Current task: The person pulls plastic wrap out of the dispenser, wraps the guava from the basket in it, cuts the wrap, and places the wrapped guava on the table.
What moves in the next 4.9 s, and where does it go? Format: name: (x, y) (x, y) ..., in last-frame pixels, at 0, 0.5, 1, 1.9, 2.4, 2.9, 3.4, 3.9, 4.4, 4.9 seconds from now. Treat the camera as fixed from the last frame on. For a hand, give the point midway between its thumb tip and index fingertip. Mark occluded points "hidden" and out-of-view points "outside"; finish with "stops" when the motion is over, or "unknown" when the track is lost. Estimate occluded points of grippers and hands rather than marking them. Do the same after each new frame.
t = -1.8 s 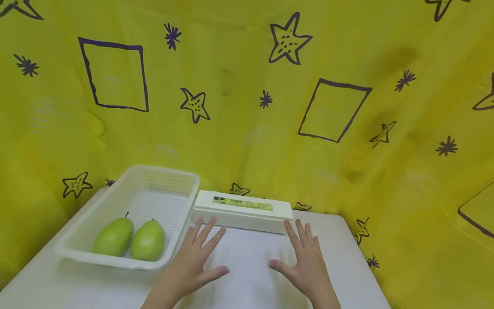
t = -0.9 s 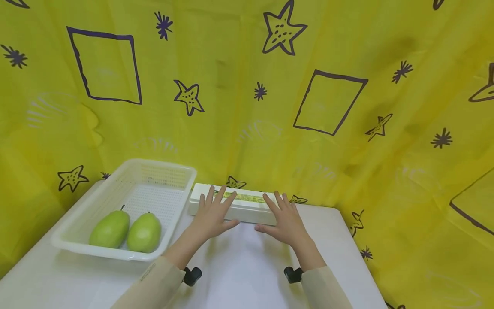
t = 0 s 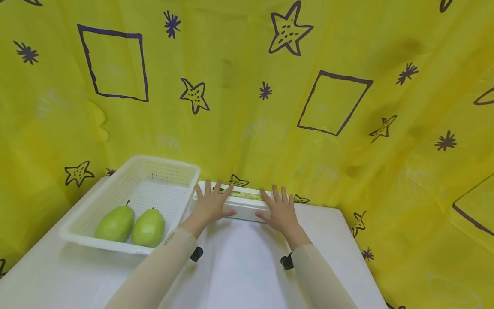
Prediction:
white plastic wrap dispenser: (244, 203) (244, 203) (244, 205) (243, 216) (243, 224) (243, 230) (243, 228) (245, 211) stops
left hand: (238, 199) (235, 196) (235, 199) (237, 211) (235, 218) (233, 226) (233, 223) (238, 206) (238, 203) (241, 202)
right hand: (261, 202) (260, 200) (262, 202) (266, 213) (266, 220) (266, 228) (266, 231) (267, 213) unknown

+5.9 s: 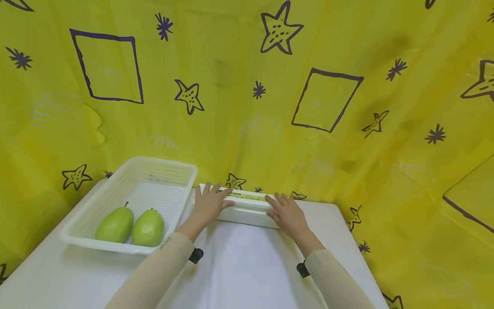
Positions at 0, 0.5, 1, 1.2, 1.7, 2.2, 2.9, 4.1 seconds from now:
left hand: (237, 197) (237, 190) (233, 179) (232, 181) (234, 184) (234, 194) (220, 200) (221, 199)

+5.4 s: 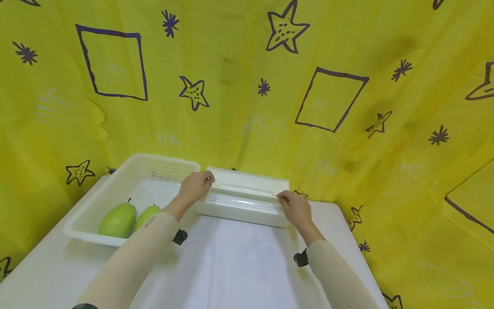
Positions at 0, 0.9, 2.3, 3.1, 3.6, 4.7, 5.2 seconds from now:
clear plastic wrap sheet: (245, 195) (247, 191) (248, 187) (249, 186) (249, 184) (248, 180) (249, 179)
left hand: (216, 182) (218, 175) (215, 168) (215, 165) (215, 162) (212, 155) (212, 154)
right hand: (282, 199) (286, 192) (290, 185) (292, 182) (293, 179) (296, 173) (296, 172)

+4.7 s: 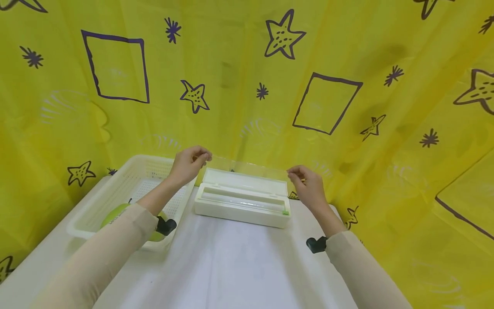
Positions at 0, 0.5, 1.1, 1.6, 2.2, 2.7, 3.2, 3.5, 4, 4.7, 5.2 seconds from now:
clear plastic wrap sheet: (247, 180) (248, 179) (248, 178) (246, 176) (247, 176) (249, 171) (247, 169) (247, 167) (244, 168) (247, 170) (240, 186)
left hand: (212, 156) (212, 155) (211, 155) (209, 154) (208, 153) (208, 145) (204, 142) (203, 140) (199, 142) (200, 141) (185, 162)
right hand: (293, 174) (294, 173) (295, 171) (293, 165) (297, 165) (299, 159) (299, 154) (300, 154) (301, 155) (308, 160) (302, 195)

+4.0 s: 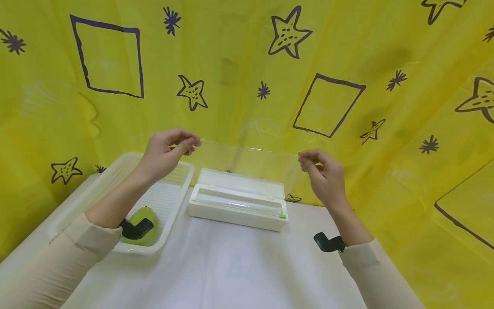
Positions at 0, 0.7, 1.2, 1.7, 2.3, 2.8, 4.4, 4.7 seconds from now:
clear plastic wrap sheet: (245, 170) (251, 173) (247, 190) (245, 218) (257, 237) (246, 251) (234, 257) (232, 266)
left hand: (199, 141) (200, 140) (184, 163) (172, 192) (168, 243) (173, 281) outside outside
right hand: (304, 158) (312, 164) (307, 200) (293, 255) (288, 290) outside outside outside

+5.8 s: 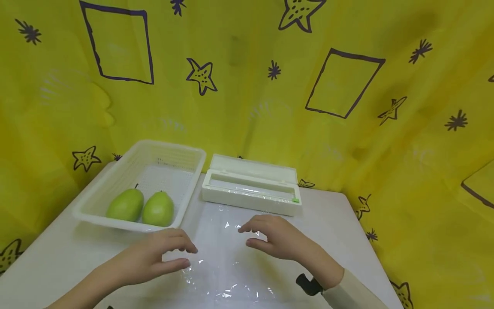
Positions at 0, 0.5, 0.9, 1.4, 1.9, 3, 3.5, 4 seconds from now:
green guava: (158, 210) (158, 210) (158, 210) (158, 210) (159, 210) (158, 207) (167, 194) (184, 195)
left hand: (195, 260) (166, 220) (156, 216) (161, 216) (161, 216) (160, 207) (166, 198) (182, 199)
right hand: (247, 238) (213, 212) (186, 204) (170, 205) (165, 209) (161, 208) (172, 194) (187, 194)

